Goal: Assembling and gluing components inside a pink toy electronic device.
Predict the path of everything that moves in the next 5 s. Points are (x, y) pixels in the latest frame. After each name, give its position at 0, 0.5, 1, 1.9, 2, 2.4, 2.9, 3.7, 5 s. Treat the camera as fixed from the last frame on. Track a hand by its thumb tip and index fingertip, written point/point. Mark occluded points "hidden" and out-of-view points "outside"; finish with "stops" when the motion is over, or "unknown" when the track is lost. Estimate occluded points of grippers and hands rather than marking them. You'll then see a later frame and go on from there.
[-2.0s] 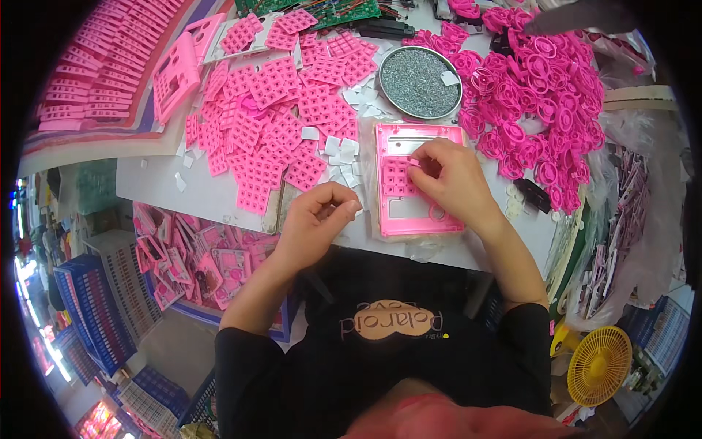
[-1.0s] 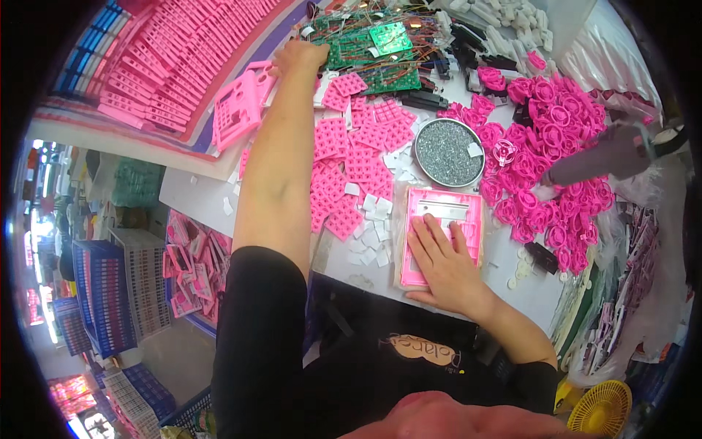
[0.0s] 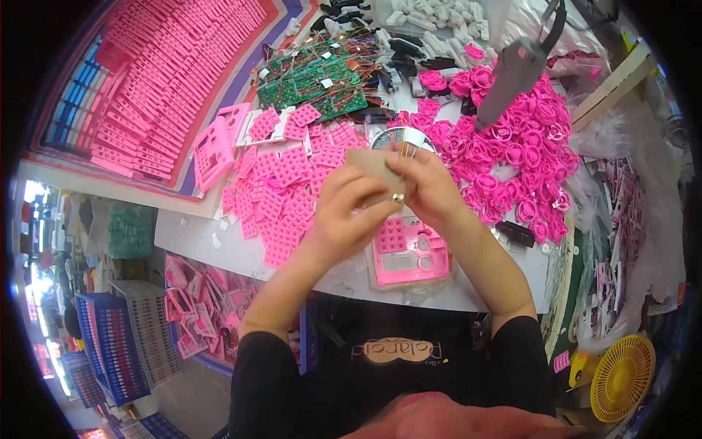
brown and green circuit board with wires: (374, 169) (369, 222) (377, 248) (344, 228) (344, 230) (353, 235) (387, 284) (401, 240) (394, 236)
left hand: (379, 208)/(382, 203) (366, 249)/(366, 226) (341, 241)/(357, 213) (338, 233)/(354, 217) (336, 237)/(358, 219) (355, 244)/(368, 228) (382, 293)/(396, 282) (374, 303)/(378, 285) (401, 159)/(400, 152)
right hand: (390, 158)/(376, 157) (375, 204)/(367, 197) (387, 235)/(388, 212) (397, 217)/(391, 213) (378, 231)/(376, 226) (389, 218)/(384, 217) (522, 289)/(529, 248) (404, 234)/(395, 217) (406, 262)/(398, 237)

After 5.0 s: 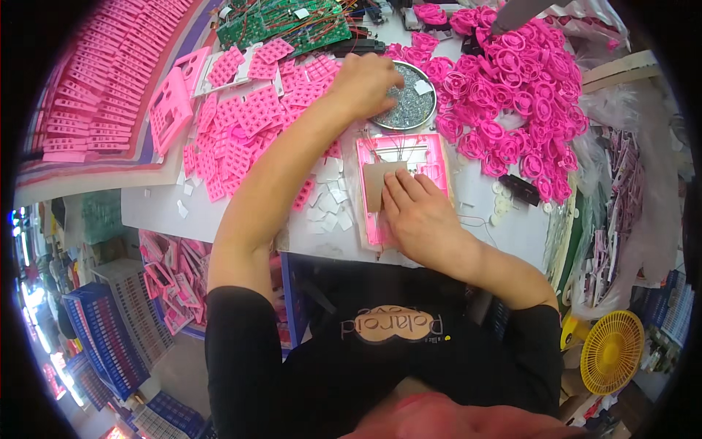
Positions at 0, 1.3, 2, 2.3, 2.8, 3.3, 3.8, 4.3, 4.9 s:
grey electric screwdriver: (524, 10) (568, 42) (564, 216) (563, 220) (558, 213) (501, 146) (497, 155) (481, 151) (524, 190)
left hand: (393, 97)/(391, 89) (397, 199)/(391, 198) (401, 230)/(401, 225) (402, 229)/(400, 224) (398, 221)/(389, 221) (387, 208)/(385, 207) (389, 211)/(387, 207) (393, 212)/(388, 208) (395, 208)/(389, 206)
right hand: (400, 217)/(391, 187) (556, 62)/(553, 45) (479, 247)/(488, 197) (469, 252)/(481, 202) (463, 236)/(475, 190) (411, 157)/(424, 135) (408, 161)/(419, 142) (393, 164)/(401, 150) (418, 213)/(426, 176)

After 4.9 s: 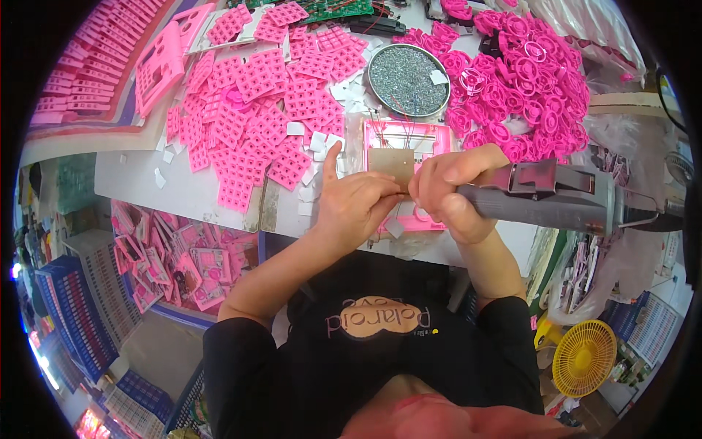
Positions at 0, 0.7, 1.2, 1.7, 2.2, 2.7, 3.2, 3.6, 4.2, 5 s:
grey electric screwdriver: (537, 198) (502, 202) (535, 205) (495, 139) (458, 122) (567, 63) stops
left hand: (395, 196)/(390, 193) (367, 191)/(353, 197) (381, 200)/(379, 196) (380, 229)/(357, 222) (394, 239)/(390, 224) (384, 197)/(382, 192) (383, 199)/(383, 194) (380, 204)/(382, 198) (378, 206)/(384, 200) (383, 202)/(382, 199)
right hand: (440, 208)/(452, 170) (402, 200)/(418, 184) (411, 210)/(429, 179) (384, 146)/(400, 127) (363, 146)/(374, 127) (403, 193)/(390, 164) (401, 199)/(405, 191) (403, 201)/(407, 195) (402, 201)/(405, 192) (401, 205)/(400, 197)

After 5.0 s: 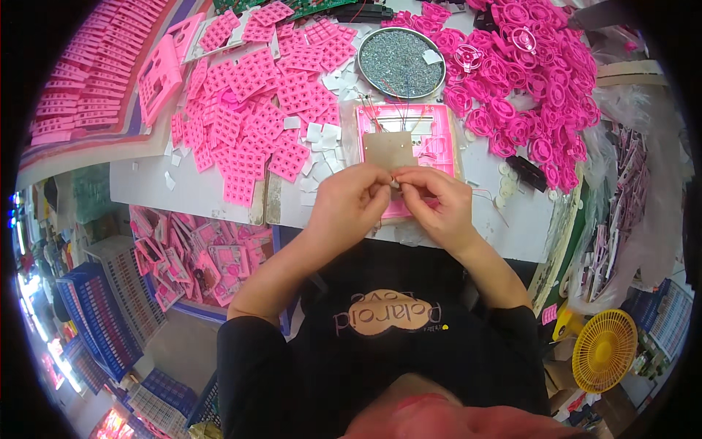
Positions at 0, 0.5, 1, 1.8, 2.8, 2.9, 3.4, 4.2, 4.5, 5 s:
left hand: (384, 188)/(383, 185) (382, 186)/(387, 172) (380, 191)/(379, 181) (342, 172)/(323, 149) (363, 171)/(373, 157) (368, 182)/(379, 166) (363, 180)/(362, 156) (392, 187)/(388, 150) (413, 223)/(420, 210) (408, 219)/(414, 211)
right hand: (402, 189)/(401, 182) (398, 202)/(400, 193) (397, 206)/(393, 193) (409, 215)/(397, 201) (405, 222)/(391, 203) (404, 221)/(392, 201) (393, 202)/(394, 192) (414, 185)/(405, 172) (449, 210)/(449, 204) (453, 217)/(446, 209)

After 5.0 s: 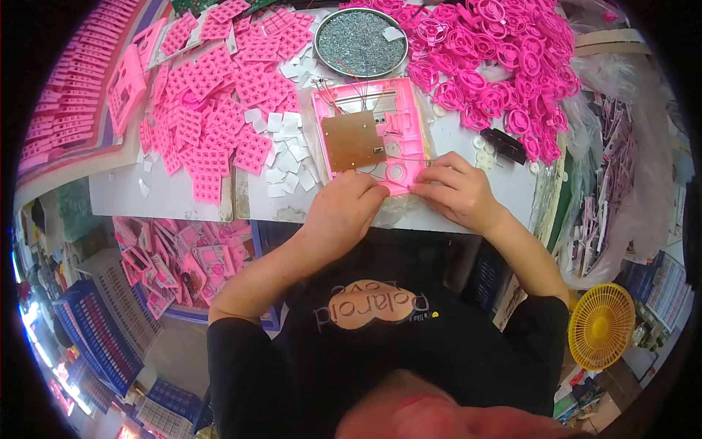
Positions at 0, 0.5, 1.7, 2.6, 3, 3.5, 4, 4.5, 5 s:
left hand: (379, 201)/(384, 193) (374, 204)/(383, 192) (330, 94)/(339, 78) (316, 100)/(322, 76) (341, 105)/(343, 92) (308, 115)/(302, 112) (352, 110)/(353, 96) (344, 122)/(343, 116) (357, 110)/(353, 108)
right hand: (427, 195)/(418, 188) (422, 177)/(417, 161) (360, 149)/(350, 133) (352, 104)/(358, 99) (354, 105)/(359, 96) (370, 90)/(379, 89) (370, 95)/(369, 88) (356, 96)/(353, 93) (395, 123)/(397, 118)

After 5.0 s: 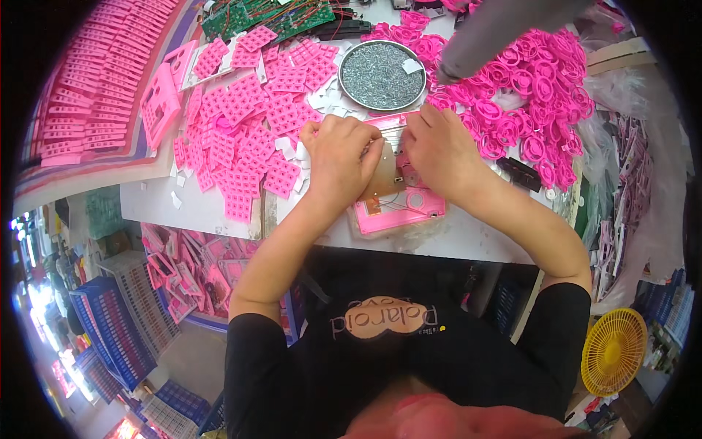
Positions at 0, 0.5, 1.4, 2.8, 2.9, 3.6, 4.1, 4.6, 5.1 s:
left hand: (378, 143)/(375, 141) (382, 138)/(377, 137) (396, 147)/(393, 146) (392, 147)/(389, 143) (391, 147)/(388, 143) (389, 142)/(388, 137) (353, 120)/(351, 112) (342, 131)/(332, 131) (376, 139)/(371, 107)
right hand: (415, 155)/(417, 150) (414, 155)/(411, 147) (415, 174)/(418, 172) (408, 155)/(408, 146) (410, 159)/(408, 149) (416, 168)/(402, 150) (424, 167)/(415, 158) (425, 160)/(412, 148) (380, 135)/(383, 124)

